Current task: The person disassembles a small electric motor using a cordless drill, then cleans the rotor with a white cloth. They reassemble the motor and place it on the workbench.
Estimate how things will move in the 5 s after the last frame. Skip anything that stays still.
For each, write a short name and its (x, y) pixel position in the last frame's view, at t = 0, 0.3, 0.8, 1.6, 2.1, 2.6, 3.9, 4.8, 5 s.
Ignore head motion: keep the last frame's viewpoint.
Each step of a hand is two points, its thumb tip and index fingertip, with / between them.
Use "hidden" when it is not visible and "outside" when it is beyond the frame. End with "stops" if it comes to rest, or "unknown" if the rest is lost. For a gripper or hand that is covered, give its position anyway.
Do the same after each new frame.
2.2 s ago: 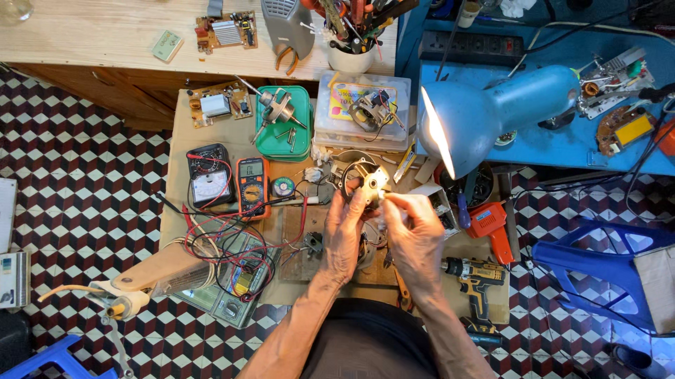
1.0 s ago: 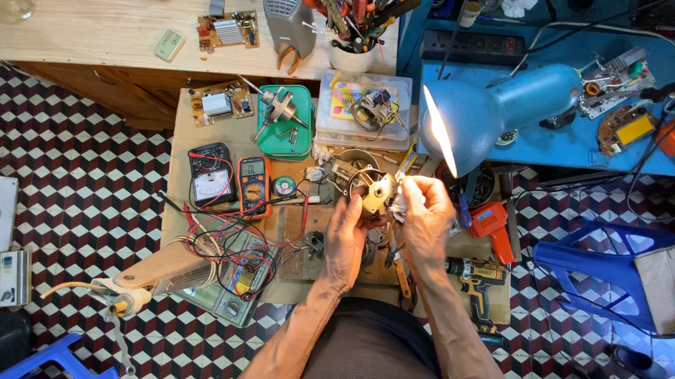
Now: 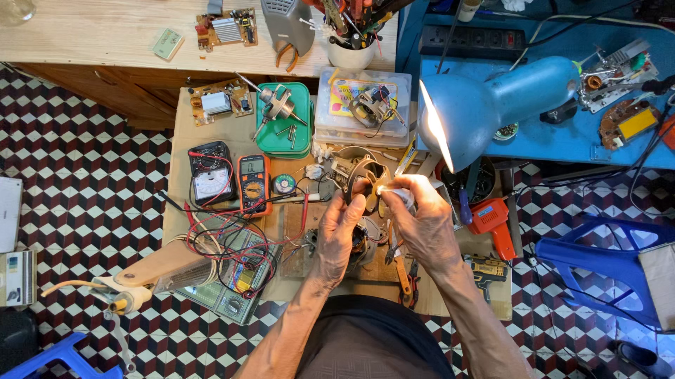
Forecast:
white cleaning cloth: (395, 196) (387, 193) (387, 198) (379, 194) (384, 201) (377, 192) (382, 197) (384, 211) (377, 209)
right hand: (385, 195)/(391, 186) (390, 199)/(396, 192) (379, 206)/(382, 191) (382, 202)/(385, 190) (388, 192)/(383, 189) (381, 201)/(385, 190) (378, 201)/(381, 187) (389, 196)/(381, 196) (386, 194)/(378, 192)

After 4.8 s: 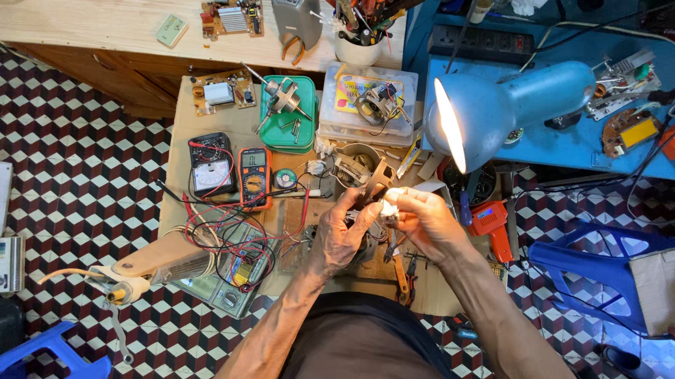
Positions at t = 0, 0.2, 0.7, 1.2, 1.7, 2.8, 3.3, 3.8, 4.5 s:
round metal motor end cap: (377, 184) (371, 181) (359, 182) (365, 183) (373, 187) (368, 187) (381, 197) (385, 195) (385, 188)
white cleaning cloth: (389, 208) (383, 207) (378, 195) (380, 193) (387, 211) (385, 195) (394, 207) (386, 214) (387, 207)
left hand: (375, 208)/(377, 192) (371, 201)/(375, 189) (361, 196)/(364, 190) (366, 199)/(368, 186) (371, 209)/(375, 194) (370, 205)/(375, 190) (375, 231)/(373, 166) (378, 232)/(388, 174) (397, 228)/(367, 155)
right hand: (395, 194)/(387, 193) (392, 192)/(384, 190) (375, 207)/(379, 193) (381, 200)/(384, 190) (391, 194)/(383, 197) (385, 204)/(387, 197) (401, 205)/(384, 194) (419, 194)/(393, 194) (422, 191)/(395, 182)

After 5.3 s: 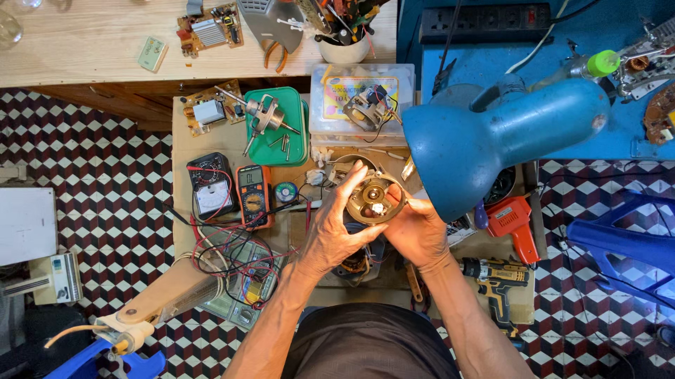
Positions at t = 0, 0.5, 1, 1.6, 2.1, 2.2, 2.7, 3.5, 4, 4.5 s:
round metal motor end cap: (374, 196) (377, 190) (377, 188) (375, 186) (378, 185) (374, 185) (345, 188) (309, 212) (348, 268) (358, 269)
white cleaning cloth: (378, 208) (382, 207) (383, 206) (381, 204) (383, 203) (380, 204) (398, 198) (394, 229) (397, 243) (402, 235)
left hand: (383, 228)/(362, 168) (389, 222)/(359, 159) (393, 219)/(359, 158) (393, 213)/(356, 157) (394, 214)/(359, 157) (393, 213)/(356, 156) (363, 211)/(321, 164) (309, 240)/(302, 193) (364, 236)/(367, 226) (370, 234)/(377, 232)
right hand: (413, 202)/(381, 182) (404, 188)/(382, 176) (396, 190)/(380, 175) (390, 185)/(376, 176) (391, 182)/(379, 177) (392, 183)/(382, 177) (404, 191)/(401, 185) (401, 225)/(395, 217) (386, 246)/(392, 215) (410, 243)/(420, 208)

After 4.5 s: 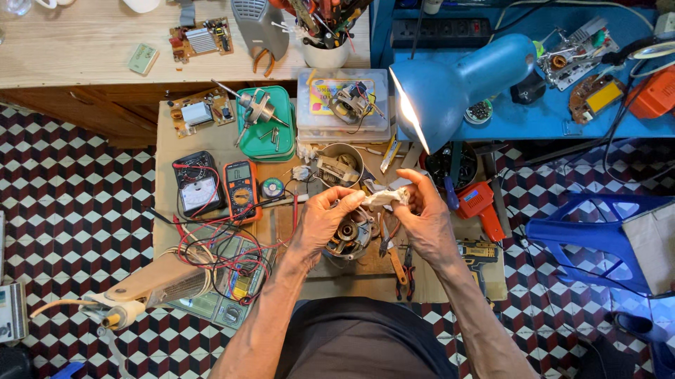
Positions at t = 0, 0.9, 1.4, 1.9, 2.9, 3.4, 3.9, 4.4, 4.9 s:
round metal motor end cap: (347, 232) (356, 238) (345, 245) (340, 248) (335, 240) (329, 256) (340, 245) (360, 266) (363, 252)
white cleaning cloth: (384, 197) (383, 194) (371, 208) (370, 214) (364, 192) (364, 207) (377, 208) (385, 215) (385, 210)
left hand: (357, 197)/(362, 199) (377, 204)/(375, 193) (363, 213)/(362, 206) (361, 216)/(365, 211) (344, 204)/(346, 200) (344, 223)/(343, 214) (354, 217)/(352, 209) (381, 230)/(387, 224) (372, 209)/(385, 217)
right hand: (392, 203)/(397, 172) (394, 205)/(389, 185) (384, 199)/(379, 198) (371, 213)/(364, 208) (360, 209)/(357, 187) (379, 209)/(362, 196) (381, 217)/(377, 195) (398, 233)/(401, 221) (393, 234)/(400, 216)

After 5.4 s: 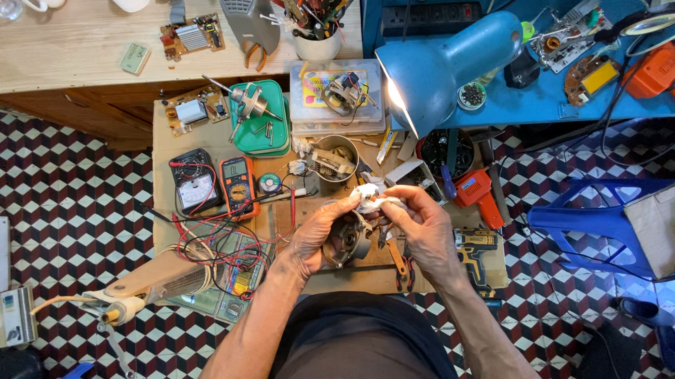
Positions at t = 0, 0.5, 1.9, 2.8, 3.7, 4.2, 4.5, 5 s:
round metal motor end cap: (343, 240) (348, 238) (308, 261) (343, 250) (342, 187) (355, 174) (355, 178) (353, 182)
white cleaning cloth: (372, 199) (374, 207) (306, 221) (354, 212) (374, 196) (381, 159) (385, 165) (347, 182)
left hand: (354, 198)/(371, 199) (369, 211)/(369, 206) (304, 225)/(304, 218) (350, 215)/(351, 210) (324, 159)/(338, 162) (325, 160)/(350, 160) (330, 169)/(348, 163) (328, 182)/(343, 172)
right hand: (389, 207)/(386, 194) (378, 206)/(371, 197) (452, 218)/(450, 213) (426, 207)/(420, 206) (381, 192)/(378, 189) (384, 159)/(386, 154) (387, 171)/(392, 157) (352, 196)/(350, 181)

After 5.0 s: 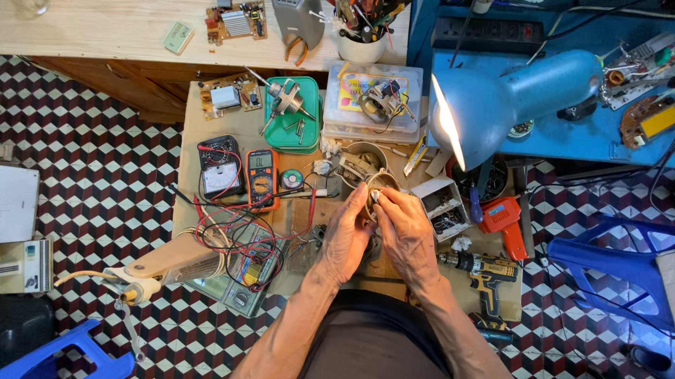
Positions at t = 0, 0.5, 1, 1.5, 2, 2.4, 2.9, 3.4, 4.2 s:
round metal motor end cap: (381, 196) (387, 210) (383, 215) (386, 221) (370, 201) (382, 193) (392, 186) (390, 176) (389, 185)
white cleaning cloth: (376, 196) (381, 215) hidden hidden hidden (407, 187) (413, 192) (391, 181) (392, 182)
left hand: (357, 192)/(373, 184) (364, 202)/(381, 197) (367, 213)/(382, 195) (377, 239)/(383, 202) (354, 208)/(363, 183) (353, 180)/(378, 174) (365, 171)/(390, 165) (377, 182)/(383, 161) (365, 177)/(380, 162)
right hand: (378, 210)/(379, 195) (386, 225)/(387, 213) (386, 223)/(391, 209) (390, 224)/(383, 226) (375, 217)/(370, 208) (406, 194)/(407, 189) (414, 195)/(423, 190) (391, 185)/(392, 181) (393, 190)/(397, 182)

